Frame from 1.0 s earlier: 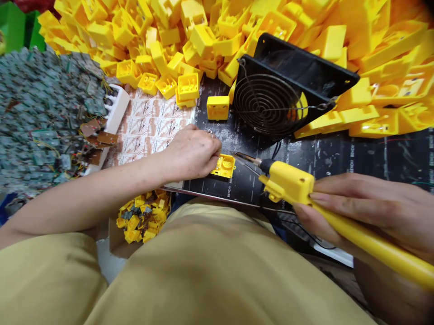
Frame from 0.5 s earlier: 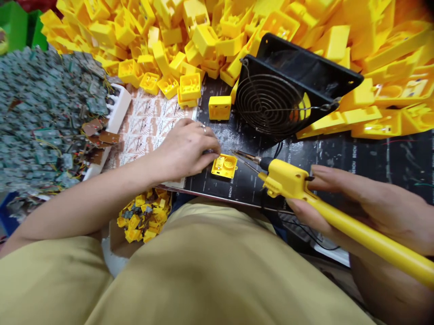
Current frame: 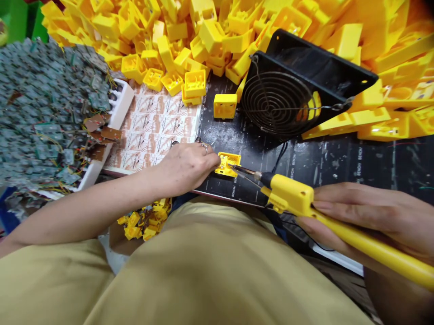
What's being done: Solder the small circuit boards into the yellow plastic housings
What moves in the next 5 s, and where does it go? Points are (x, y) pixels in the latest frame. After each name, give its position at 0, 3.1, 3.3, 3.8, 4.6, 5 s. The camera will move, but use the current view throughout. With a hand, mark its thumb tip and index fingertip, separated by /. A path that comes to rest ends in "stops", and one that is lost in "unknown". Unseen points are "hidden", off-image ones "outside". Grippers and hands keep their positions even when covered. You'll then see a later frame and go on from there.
yellow soldering gun: (292, 196) hidden (276, 146) (245, 150) (229, 144) (244, 151)
yellow plastic housing: (228, 164) (228, 164) (228, 164) (224, 171) (220, 173) (238, 178)
yellow plastic housing: (225, 106) (207, 156) (202, 157) (202, 164) (203, 169) (223, 172)
yellow plastic housing: (195, 83) (204, 138) (176, 128) (161, 141) (169, 148) (193, 168)
left hand: (213, 163)/(209, 166) (219, 166)/(216, 145) (186, 148)/(194, 133) (202, 169)/(211, 153) (176, 154)/(171, 128) (190, 166)/(192, 131)

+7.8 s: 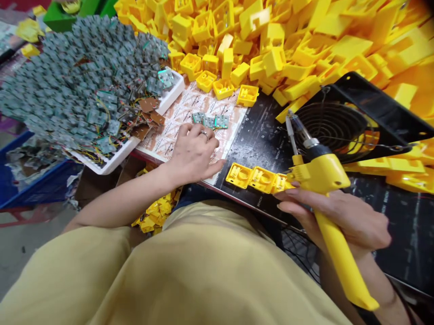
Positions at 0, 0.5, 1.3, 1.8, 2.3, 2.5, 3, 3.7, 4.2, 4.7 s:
yellow soldering gun: (322, 174) (306, 187) (284, 204) (296, 205) (296, 214) (291, 212) (291, 210) (316, 171) (306, 164) (303, 161)
yellow plastic housing: (283, 185) (283, 185) (283, 185) (283, 185) (283, 185) (283, 185) (283, 185) (283, 185) (284, 187) (274, 184)
yellow plastic housing: (262, 180) (262, 180) (262, 180) (262, 180) (262, 180) (262, 180) (262, 180) (262, 180) (270, 175) (255, 170)
yellow plastic housing: (239, 175) (239, 175) (239, 175) (239, 175) (239, 175) (239, 175) (239, 175) (239, 175) (239, 175) (230, 165)
small green circuit board: (221, 122) (221, 122) (221, 122) (221, 122) (221, 122) (221, 122) (221, 122) (220, 119) (220, 116) (227, 164)
left hand: (223, 160)/(213, 153) (226, 169)/(223, 172) (232, 166)/(228, 167) (231, 165)/(228, 167) (229, 171)/(225, 174) (228, 173)/(223, 175) (228, 173)/(222, 175) (227, 148)/(225, 147) (230, 112)/(221, 114) (233, 158)/(220, 155)

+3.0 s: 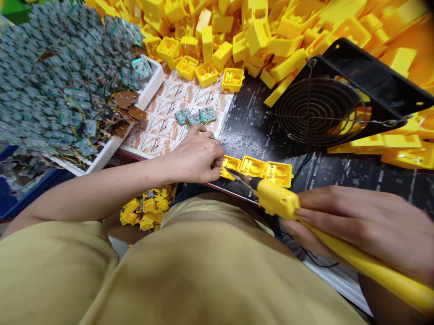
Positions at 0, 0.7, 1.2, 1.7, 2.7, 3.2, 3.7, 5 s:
yellow soldering gun: (278, 200) (305, 156) (295, 150) (291, 147) (299, 179) (303, 200) (285, 195) (326, 177)
yellow plastic housing: (278, 174) (273, 173) (275, 175) (263, 173) (267, 171) stops
yellow plastic housing: (252, 168) (252, 168) (260, 164) (243, 160) stops
yellow plastic housing: (229, 167) (229, 167) (229, 167) (217, 157) (214, 174) stops
small green circuit board: (207, 115) (205, 109) (202, 105) (214, 157) hidden hidden hidden (212, 169)
left hand: (216, 165)/(212, 168) (212, 139)/(211, 138) (212, 99)/(204, 103) (218, 150)/(207, 148) (228, 155)/(228, 158) (227, 161)/(222, 163) (228, 161)/(222, 163) (235, 154)/(220, 147)
right hand: (288, 218)/(298, 221) (279, 187)/(279, 176) (256, 176)/(259, 164) (249, 179)/(256, 160) unknown

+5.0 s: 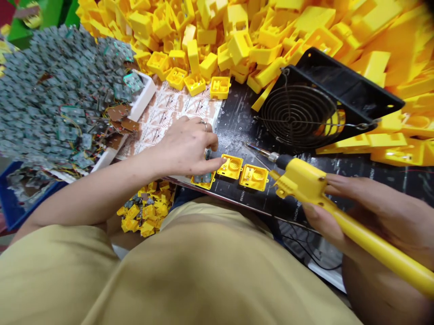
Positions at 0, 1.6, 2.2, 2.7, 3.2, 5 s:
yellow soldering gun: (304, 181) (324, 187) (284, 147) (247, 147) (303, 200) (249, 116)
yellow plastic housing: (254, 177) (254, 177) (254, 172) (251, 176) (248, 180) (228, 143)
yellow plastic housing: (230, 167) (230, 167) (230, 167) (223, 170) stops
bunch of small wired circuit boards: (179, 130) (179, 130) (179, 130) (179, 130) (179, 130) (192, 132)
left hand: (222, 161)/(209, 154) (219, 168)/(214, 169) (214, 151)/(199, 148) (211, 159)/(212, 161) (216, 158)/(214, 162) (189, 135)/(203, 137)
right hand: (305, 201)/(331, 172) (304, 215)/(329, 164) (249, 183)/(253, 166) (224, 184)/(227, 164) (299, 214)/(319, 187) (232, 161)/(229, 143)

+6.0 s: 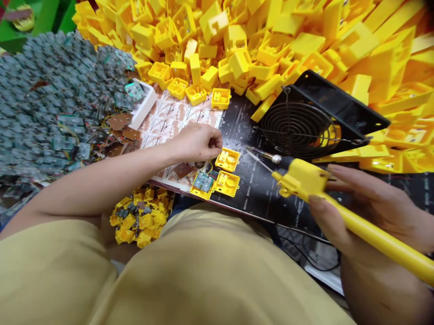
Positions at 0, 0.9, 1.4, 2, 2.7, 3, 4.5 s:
yellow soldering gun: hidden (289, 177) (287, 181) (285, 185) (271, 185) hidden (223, 106)
yellow plastic housing: (220, 98) (220, 98) (220, 98) (220, 98) (220, 98) (220, 98) (214, 141)
left hand: (213, 151)/(217, 152) (217, 152)/(216, 153) (213, 125)/(211, 124) (215, 157)/(214, 161) (217, 158)/(213, 161) (217, 157)/(213, 160) (187, 151)/(187, 151)

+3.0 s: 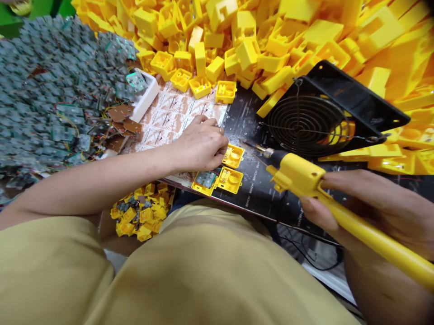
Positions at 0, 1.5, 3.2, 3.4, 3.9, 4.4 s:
yellow soldering gun: hidden (228, 99) hidden (246, 171) (257, 171) (269, 161)
yellow plastic housing: (226, 92) (217, 137) (222, 147) stops
left hand: (219, 153)/(216, 155) (189, 146)/(189, 145) (206, 148)/(205, 148) (206, 147)/(207, 148) (206, 147)/(207, 146) (209, 137)/(213, 137)

